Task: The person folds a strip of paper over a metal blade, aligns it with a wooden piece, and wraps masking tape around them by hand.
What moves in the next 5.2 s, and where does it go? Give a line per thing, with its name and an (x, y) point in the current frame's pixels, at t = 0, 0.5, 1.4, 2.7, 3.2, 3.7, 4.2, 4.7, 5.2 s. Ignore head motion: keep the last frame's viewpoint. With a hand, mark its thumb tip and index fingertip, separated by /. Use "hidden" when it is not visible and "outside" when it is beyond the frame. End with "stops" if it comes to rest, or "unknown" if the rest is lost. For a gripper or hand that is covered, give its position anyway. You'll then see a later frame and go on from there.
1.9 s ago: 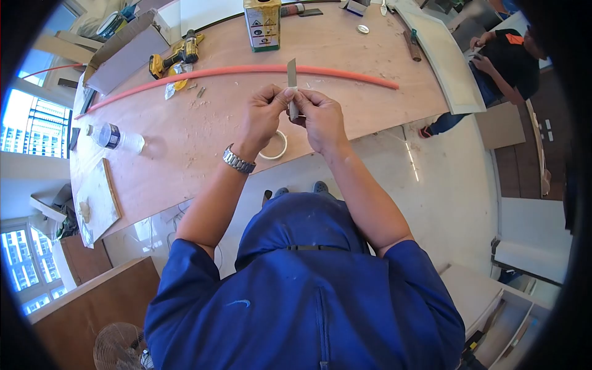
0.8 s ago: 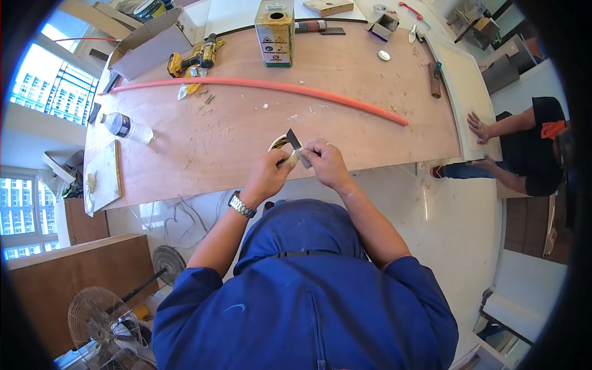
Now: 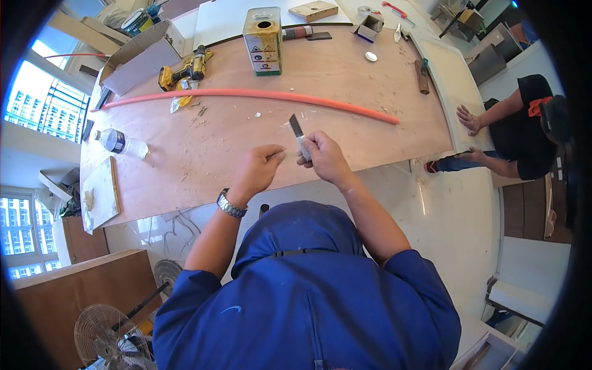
metal blade with paper-wrapped handle: (301, 138) (291, 144) (290, 147) (295, 154) (291, 156) (294, 148) (300, 148) (304, 153) (299, 158)
roll of masking tape: (275, 155) (282, 153) hidden (278, 163) (279, 160) (282, 152) (283, 147) (289, 158) (286, 167)
left hand: (281, 154)/(280, 151) (289, 150)/(285, 151) (292, 151)/(286, 155) (288, 163)/(287, 155) (288, 160)/(286, 152) (290, 154)/(278, 140) (296, 153)/(280, 138) (299, 161)/(281, 141) (294, 167)/(277, 148)
right hand: (305, 140)/(304, 145) (300, 151)/(298, 149) (299, 159)/(296, 153) (301, 155)/(297, 159) (296, 155)/(296, 156) (297, 154)/(297, 150) (303, 158)/(299, 153) (308, 158)/(303, 157) (305, 160)/(299, 160)

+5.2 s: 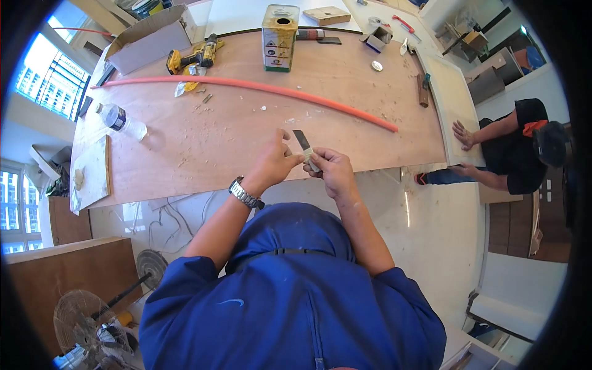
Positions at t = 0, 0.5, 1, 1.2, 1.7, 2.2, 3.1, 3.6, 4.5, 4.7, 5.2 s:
metal blade with paper-wrapped handle: (307, 151) (306, 146) (309, 147) (309, 145) (310, 144) (308, 144) (308, 141) (310, 138) (312, 146) stops
roll of masking tape: (295, 157) (294, 152) (296, 151) (296, 149) (294, 147) (294, 149) (292, 145) (294, 144) (297, 146) (300, 143) (298, 140)
left hand: (302, 158)/(287, 139) (302, 153)/(285, 135) (303, 155)/(288, 134) (304, 151)/(290, 130) (306, 149)/(289, 125) (305, 150)/(288, 125) (301, 147)/(289, 129) (305, 145)/(290, 124) (302, 149)/(288, 132) (308, 146)/(292, 129) (310, 149)/(294, 129)

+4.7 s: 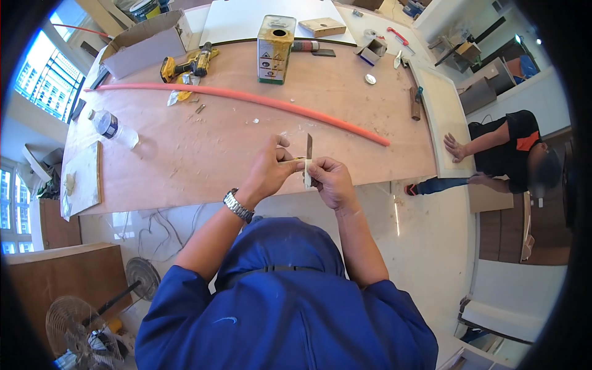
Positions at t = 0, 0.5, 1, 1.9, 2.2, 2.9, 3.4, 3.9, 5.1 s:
left hand: (301, 164)/(286, 146) (304, 167)/(288, 147) (296, 168)/(286, 150) (301, 167)/(289, 148) (299, 166)/(288, 149) (300, 172)/(291, 156) stops

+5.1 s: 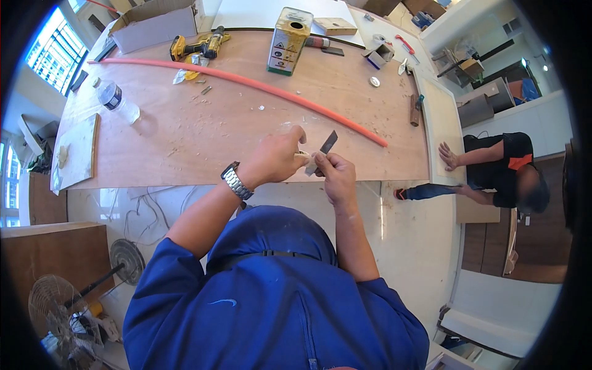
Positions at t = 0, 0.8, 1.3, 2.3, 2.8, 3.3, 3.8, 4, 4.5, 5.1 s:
metal blade with paper-wrapped handle: (322, 153) (319, 153) (325, 157) (325, 154) (329, 160) (326, 156) (327, 158) (324, 162) (321, 169) (323, 187)
roll of masking tape: (302, 157) (302, 160) (303, 162) (306, 160) (309, 169) (303, 159) (307, 174) (307, 172) (302, 180) (302, 189)
left hand: (306, 159)/(299, 140) (310, 163)/(301, 146) (307, 164)/(300, 145) (312, 164)/(305, 144) (311, 164)/(307, 148) (305, 162)/(301, 154) (310, 165)/(305, 164) (308, 167)/(302, 165) (303, 172)/(299, 171) (309, 184)/(305, 183)
right hand: (316, 155)/(312, 161) (315, 158)/(310, 157) (319, 157)/(314, 161) (324, 159)/(318, 153) (324, 160)/(318, 164) (323, 158)/(315, 159) (325, 158)/(319, 161) (322, 161)/(317, 167) (314, 169)/(311, 173) (320, 217)/(319, 216)

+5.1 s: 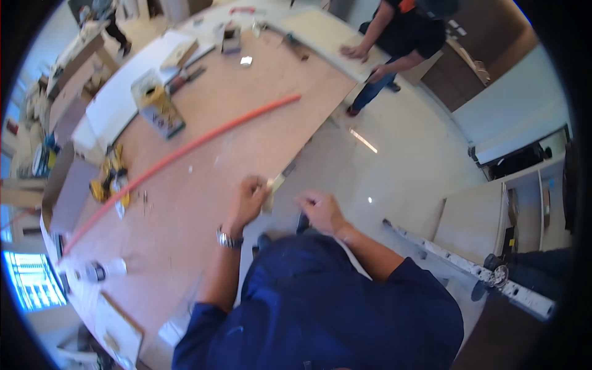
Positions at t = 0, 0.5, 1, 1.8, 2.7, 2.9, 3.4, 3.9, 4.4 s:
metal blade with paper-wrapped handle: (279, 180) (330, 182) (365, 168) (326, 157) (309, 174) (307, 175) (313, 169) (315, 162) (321, 145)
roll of masking tape: (267, 197) (319, 191) (352, 177) (316, 168) (307, 153) (308, 154) (310, 160) (309, 164) (319, 136)
left hand: (267, 190)/(264, 191) (330, 185)/(325, 183) (355, 182)/(353, 180) (316, 174)/(311, 179) (299, 134)/(302, 127) (299, 136)/(301, 133) (305, 170)/(308, 148) (312, 172)/(312, 150) (315, 143)/(314, 141)
right hand: (299, 202)/(298, 201) (339, 195)/(336, 180) (366, 175)/(365, 167) (331, 159)/(328, 162) (312, 178)/(310, 171) (313, 180)/(310, 176) (316, 170)/(313, 168) (318, 163)/(316, 161) (325, 149)/(322, 147)

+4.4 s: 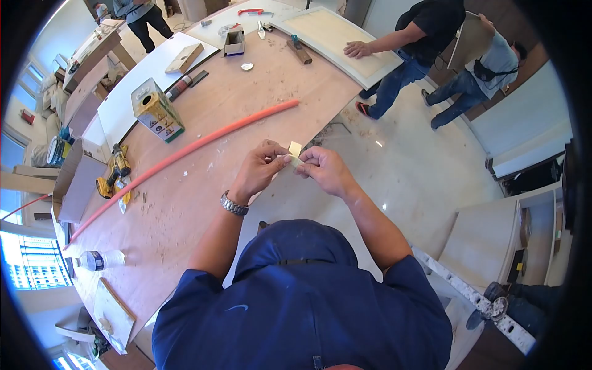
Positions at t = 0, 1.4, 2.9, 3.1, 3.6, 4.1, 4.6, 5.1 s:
metal blade with paper-wrapped handle: (296, 161) (297, 155) (304, 159) (296, 151) (286, 156) (288, 169) (293, 164) (303, 175)
roll of masking tape: (293, 151) (280, 153) (280, 162) (277, 172) (273, 178) (269, 178) (271, 179) (269, 186)
left hand: (288, 159)/(289, 156) (283, 162)/(283, 145) (277, 168)/(281, 153) (280, 172)/(287, 158) (277, 167)/(283, 160) (276, 162)/(279, 165) (276, 168)/(280, 168) (278, 180)/(282, 179)
right hand: (300, 166)/(300, 162) (293, 156)/(293, 152) (298, 155)/(297, 154) (299, 154)/(300, 152) (292, 162)/(292, 159) (285, 168)/(285, 158) (293, 161)/(289, 161) (299, 171)/(294, 172)

